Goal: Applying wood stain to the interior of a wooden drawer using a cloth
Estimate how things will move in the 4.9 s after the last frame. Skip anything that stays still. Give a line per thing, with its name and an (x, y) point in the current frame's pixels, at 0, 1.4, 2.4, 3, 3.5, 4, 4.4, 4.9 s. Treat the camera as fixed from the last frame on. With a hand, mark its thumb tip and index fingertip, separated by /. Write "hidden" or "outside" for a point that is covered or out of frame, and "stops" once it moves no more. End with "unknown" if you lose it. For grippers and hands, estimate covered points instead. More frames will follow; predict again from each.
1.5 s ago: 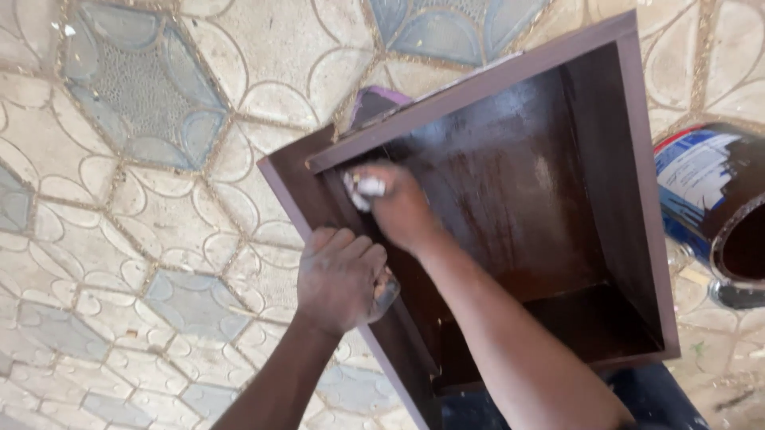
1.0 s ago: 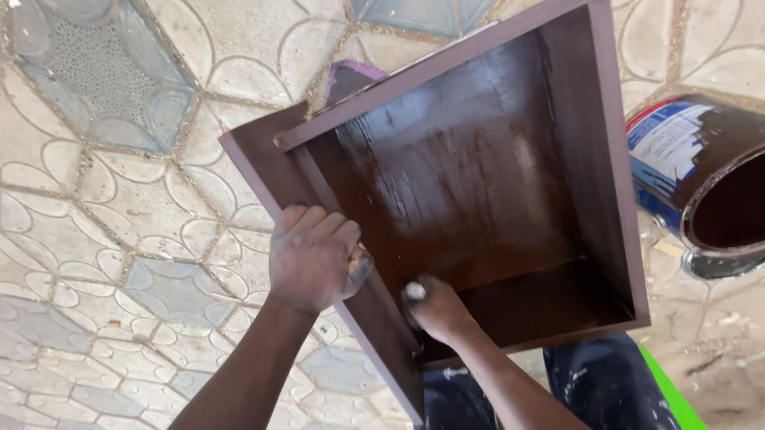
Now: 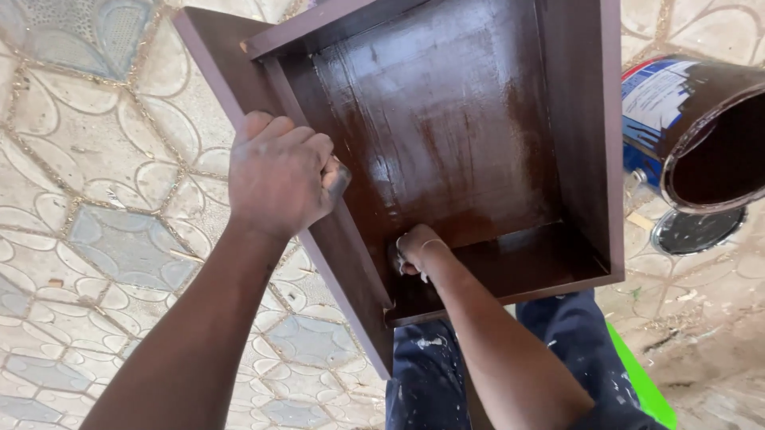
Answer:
stain-soaked white cloth pad: (400, 254) (390, 283) (452, 303) (764, 216) (731, 133) (741, 134) (742, 168) (714, 182)
left hand: (337, 165)/(316, 173) (319, 154)/(311, 168) (323, 153)/(316, 175) (611, 362)/(626, 360) (689, 346)/(684, 315) (676, 332)/(677, 307) (639, 313)/(641, 298) (512, 291)/(522, 284)
right hand: (404, 245)/(402, 258) (404, 286)/(389, 290) (454, 323)/(445, 290) outside (735, 138)/(734, 128) (753, 129)/(732, 131) outside/(754, 136) (717, 184)/(694, 182)

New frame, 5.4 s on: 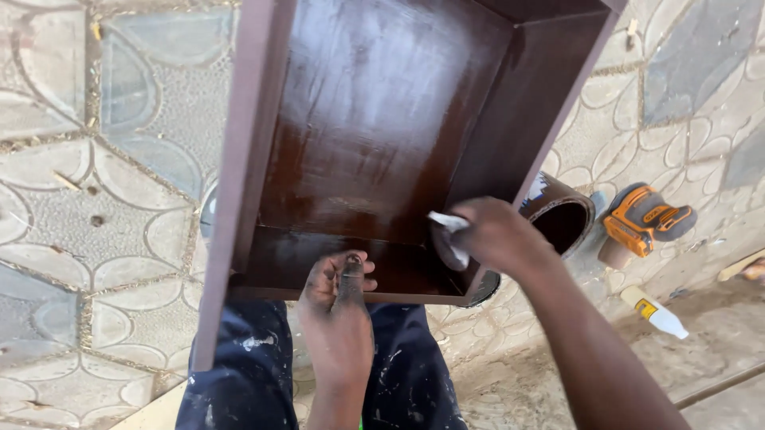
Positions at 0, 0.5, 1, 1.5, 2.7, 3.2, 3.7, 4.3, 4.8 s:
stain-soaked white cloth pad: (448, 239) (442, 263) (416, 227) (451, 246) hidden (460, 315) (249, 309) (448, 261) (264, 244)
left hand: (357, 267)/(367, 259) (323, 242)/(354, 232) (314, 241)/(355, 236) (305, 238)/(347, 238) (301, 250)/(319, 246) (232, 227)/(270, 228) (160, 227)/(203, 224) (286, 193)/(309, 186) (95, 192)/(130, 195)
right hand: (462, 242)/(453, 240) (450, 257)/(446, 258) (424, 234)/(432, 218) (445, 245)/(453, 231) (332, 294)/(326, 283) (462, 329)/(479, 298) (259, 323)/(267, 286) (469, 285)/(459, 255) (304, 281)/(298, 272)

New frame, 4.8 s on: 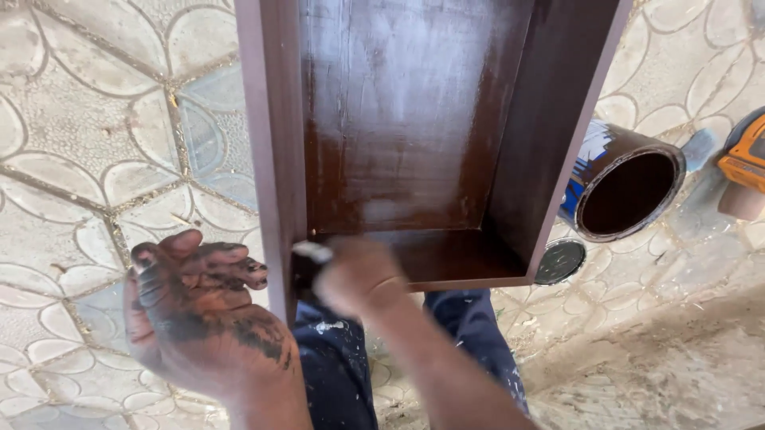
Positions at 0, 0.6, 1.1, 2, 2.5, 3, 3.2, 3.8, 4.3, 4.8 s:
stain-soaked white cloth pad: (311, 257) (551, 297) (353, 340) (615, 300) (654, 244) (641, 211) (631, 195) (619, 179) (612, 205) (615, 199)
left hand: (136, 254)/(164, 249) (304, 198)/(329, 193) (231, 222)/(265, 216) (499, 224)/(507, 211) (673, 290)/(645, 276) (696, 288)/(662, 276) (695, 289)/(665, 280) (680, 270)/(654, 265) (601, 237)/(593, 236) (589, 238)/(581, 241)
right hand: (350, 285)/(346, 277) (533, 299)/(554, 287) (355, 335)/(351, 322) (625, 300)/(621, 292) (661, 263)/(677, 248) (642, 218)/(669, 213) (632, 201)/(646, 187) (619, 183)/(620, 174) (630, 197)/(625, 189) (632, 190)/(615, 187)

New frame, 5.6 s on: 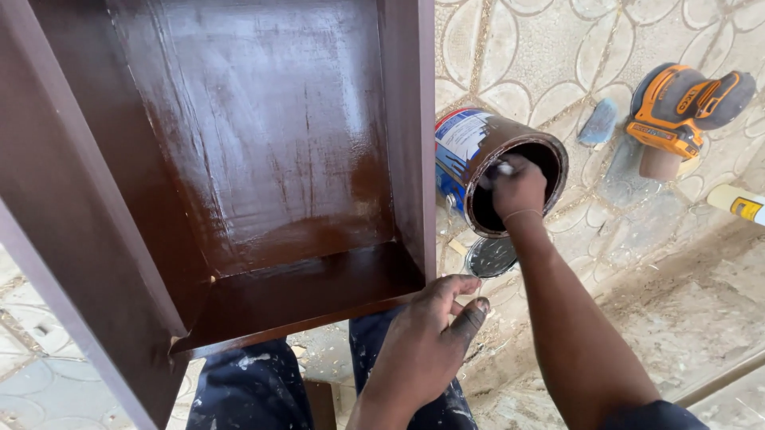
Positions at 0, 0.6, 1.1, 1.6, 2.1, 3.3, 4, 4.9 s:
stain-soaked white cloth pad: (497, 172) (499, 203) (510, 237) (218, 272) hidden hidden (319, 80) (260, 258)
left hand: (480, 307)/(474, 288) (459, 298)/(456, 283) (428, 314)/(436, 304) (265, 345)/(277, 397) (173, 324)/(179, 368) (58, 269)/(88, 279) (106, 254)/(127, 256) (113, 241)/(136, 239)
right hand: (502, 177)/(499, 162) (515, 193)/(499, 182) (512, 221)/(497, 216) (244, 280)/(212, 276) (209, 289)/(202, 283) (274, 258)/(280, 264) (336, 98)/(332, 86) (273, 263)/(284, 267)

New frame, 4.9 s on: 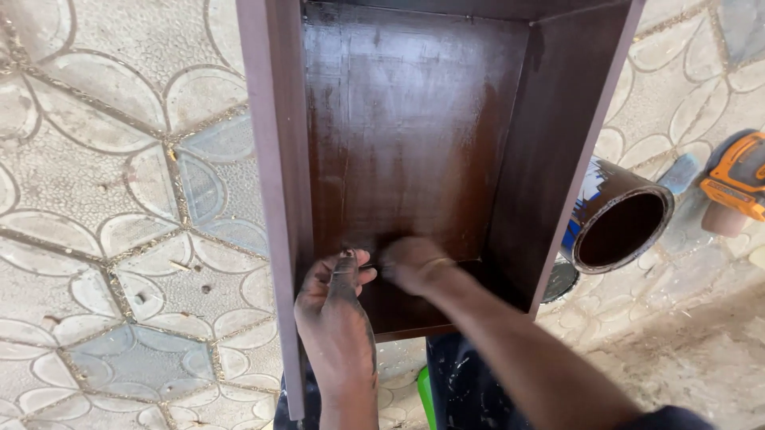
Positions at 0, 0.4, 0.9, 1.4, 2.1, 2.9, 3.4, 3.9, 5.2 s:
stain-soaked white cloth pad: (385, 263) (423, 259) (384, 272) (431, 315) (621, 323) (606, 214) (608, 205) (612, 215) (621, 237)
left hand: (346, 258)/(363, 257) (302, 261)/(336, 247) (226, 288)/(299, 271) (190, 329)/(271, 307) (540, 289)/(539, 283) (723, 331)/(693, 301) (706, 323)/(675, 298) (696, 313)/(659, 291) (658, 291)/(646, 285)
right hand: (400, 270)/(407, 275) (425, 263)/(437, 267) (397, 286)/(385, 286) (422, 322)/(423, 309) (617, 320)/(643, 311) (615, 217)/(622, 207) (610, 211)/(615, 197) (629, 214)/(617, 207) (620, 220)/(629, 231)

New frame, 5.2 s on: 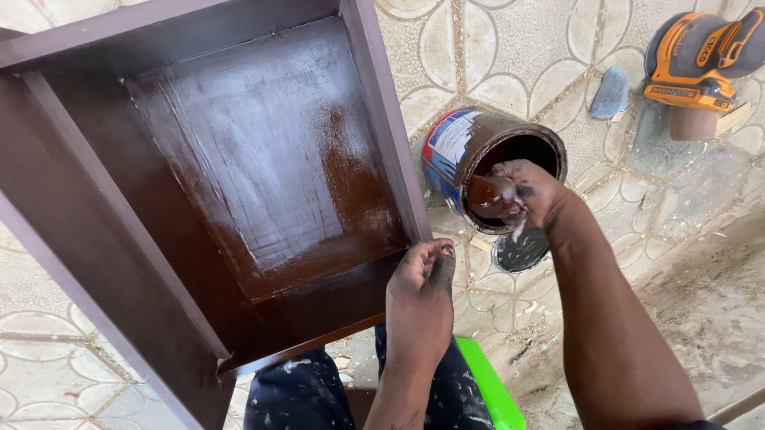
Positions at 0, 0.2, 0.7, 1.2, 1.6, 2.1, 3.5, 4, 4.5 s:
dark brown wooden drawer: (239, 179) (239, 179) (239, 179) (273, 183) (243, 174) (243, 205) (250, 172) stops
stain-soaked white cloth pad: (494, 198) (498, 191) (472, 206) (281, 253) (325, 264) (299, 276) (192, 297) (220, 291) (223, 292)
left hand: (446, 256)/(454, 251) (444, 255)/(452, 252) (381, 270)/(388, 251) (134, 283)/(124, 254) outside/(45, 179) (57, 101)/(116, 83) (197, 377)/(209, 356) (182, 374)/(181, 349) (175, 380)/(186, 361)
right hand: (491, 180)/(495, 190) (507, 172)/(497, 174) (486, 202)/(476, 193) (300, 243)/(272, 222) (346, 247)/(321, 234) (314, 251)/(301, 244) (195, 293)/(188, 294) (227, 292)/(234, 287) (246, 293)/(241, 294)

